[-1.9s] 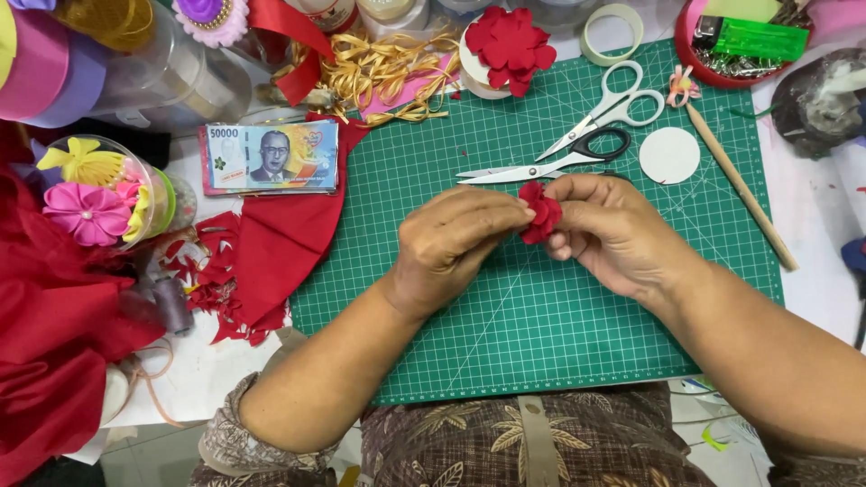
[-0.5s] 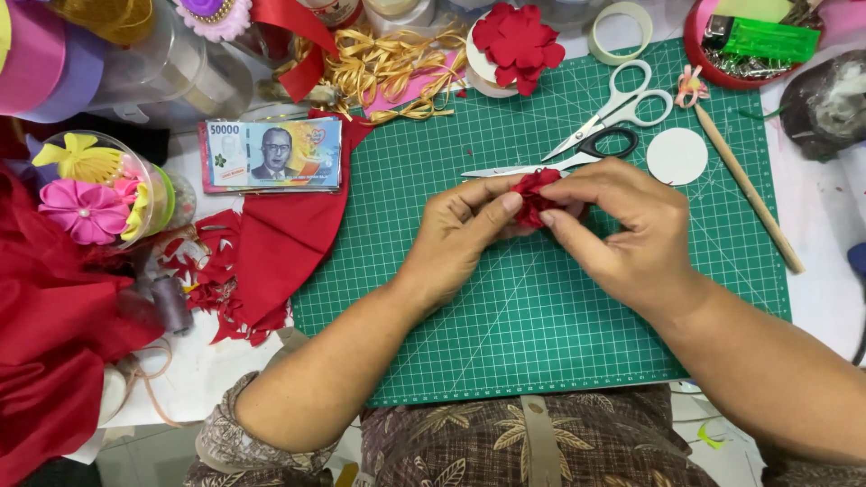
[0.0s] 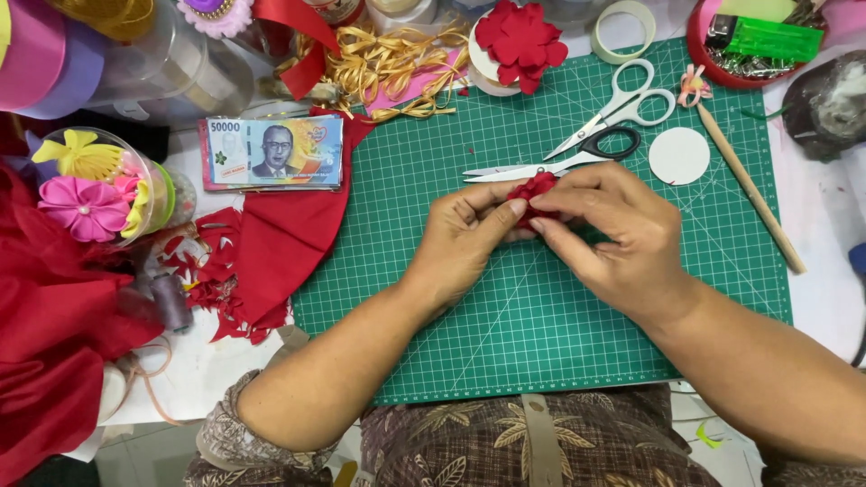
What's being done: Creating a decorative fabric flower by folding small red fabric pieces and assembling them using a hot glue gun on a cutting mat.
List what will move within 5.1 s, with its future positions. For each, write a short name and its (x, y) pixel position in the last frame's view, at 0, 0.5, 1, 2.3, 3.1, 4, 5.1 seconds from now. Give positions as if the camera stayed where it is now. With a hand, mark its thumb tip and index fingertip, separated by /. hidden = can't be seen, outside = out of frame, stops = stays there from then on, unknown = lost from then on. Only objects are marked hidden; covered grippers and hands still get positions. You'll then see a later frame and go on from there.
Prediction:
small red fabric flower: (536, 198) (539, 196) (538, 203) (528, 209) (526, 206) (530, 215) (495, 242)
left hand: (524, 207)/(538, 184) (526, 208)/(537, 178) (530, 216)/(541, 186) (510, 198)/(507, 145) (537, 227)/(523, 151) (472, 170)/(531, 172) (492, 256)/(518, 189)
right hand: (534, 217)/(538, 198) (533, 217)/(539, 194) (533, 218)/(543, 215) (556, 198)/(549, 163) (554, 202)/(554, 170) (543, 216)/(541, 212) (759, 53)/(727, 51)

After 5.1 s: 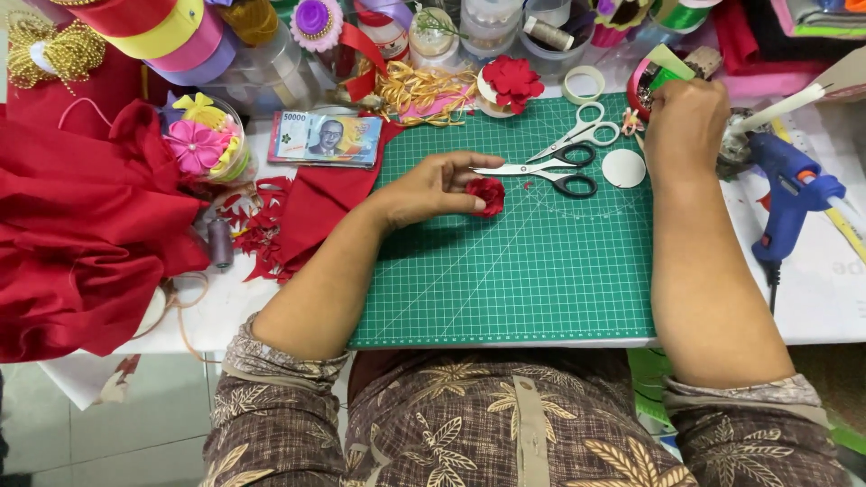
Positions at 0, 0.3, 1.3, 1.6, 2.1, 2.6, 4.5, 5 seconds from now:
small red fabric flower: (486, 198) (488, 192) (511, 200) (512, 197) (501, 185) (477, 165) (478, 150) (473, 153)
left hand: (483, 208)/(505, 165) (478, 202)/(502, 157) (480, 185)/(509, 158) (514, 205)/(522, 184) (502, 194)/(510, 173) (467, 152)/(469, 135) (483, 154)/(492, 126) (494, 158)/(506, 138)
right hand: (676, 107)/(656, 105) (683, 116)/(663, 107) (685, 110)/(663, 100) (659, 91)/(644, 87) (601, 146)/(603, 140) (598, 152)/(601, 144) unknown

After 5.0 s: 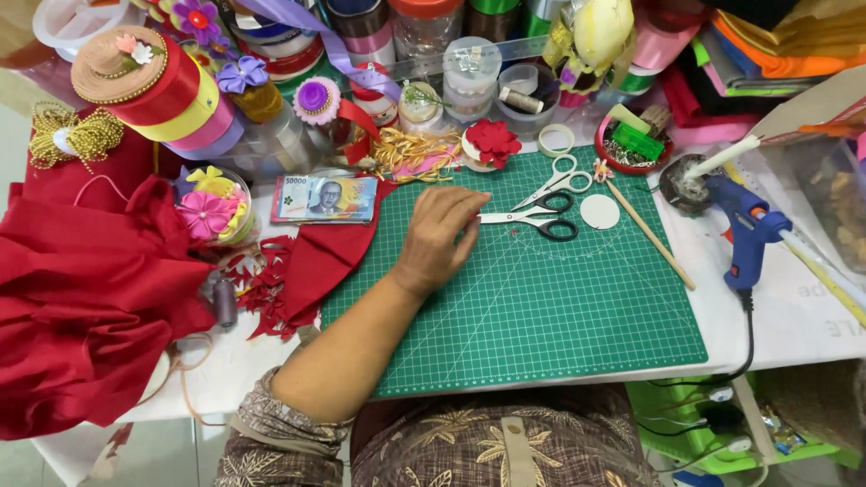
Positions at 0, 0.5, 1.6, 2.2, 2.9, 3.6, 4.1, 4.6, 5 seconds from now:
red fabric offcut: (327, 257) (327, 257) (350, 245) (324, 269) stops
left hand: (480, 215)/(490, 197) (567, 354)/(571, 348) (327, 245)/(331, 237) (447, 245)/(451, 248) (459, 242)/(457, 240) (417, 221)/(435, 210) (421, 228)/(432, 220) (439, 236)/(440, 228) (439, 248)/(441, 228)

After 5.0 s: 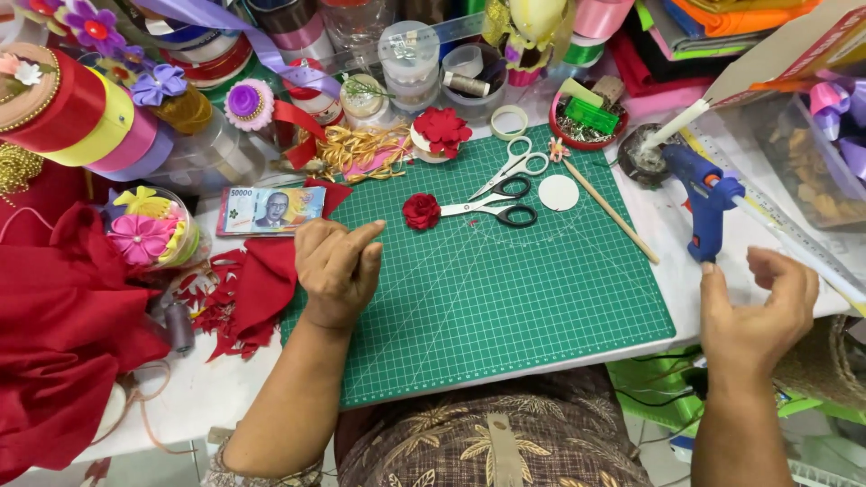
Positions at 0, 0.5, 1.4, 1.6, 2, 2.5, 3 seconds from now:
blue hot glue gun: (704, 192) (737, 184) (759, 174) stops
right hand: (711, 270)/(751, 258) (727, 223)/(748, 224) (750, 210)/(755, 195) (753, 209)/(756, 198) (749, 210)/(754, 194) (749, 209)/(752, 194) (742, 215)/(752, 201)

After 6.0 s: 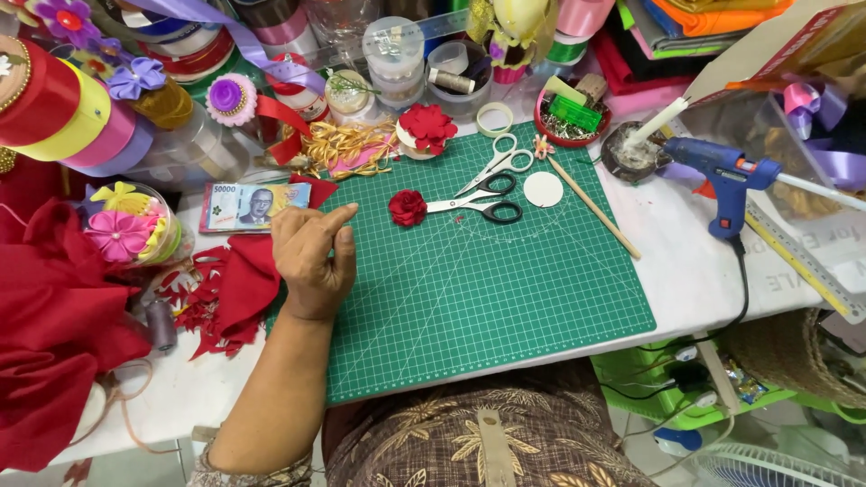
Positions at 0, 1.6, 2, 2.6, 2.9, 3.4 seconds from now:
large black fabric piece: hidden hidden hidden (296, 188) (356, 279) (383, 224)
left hand: (347, 228)/(356, 205) (335, 225)/(346, 205) (324, 212)/(325, 183) (247, 309)/(356, 258) (318, 291)/(371, 278) (405, 241)/(386, 200)

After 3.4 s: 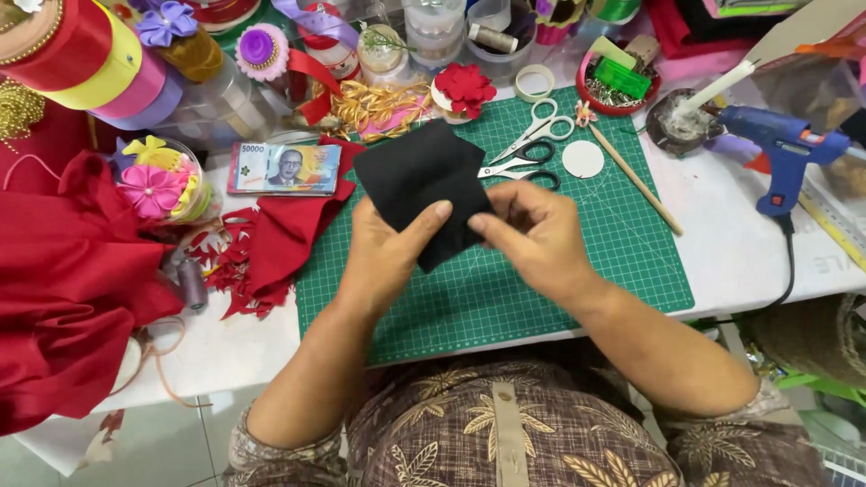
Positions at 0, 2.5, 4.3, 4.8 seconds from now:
large black fabric piece: (425, 187) (394, 130) hidden hidden
small black fabric strip: (855, 129) (757, 181) (560, 249) (556, 255)
left hand: (448, 205)/(429, 162) (396, 145)/(365, 99) (546, 268)/(548, 235) (545, 259)/(546, 248)
right hand: (476, 220)/(477, 204) (766, 184)/(761, 153) unknown

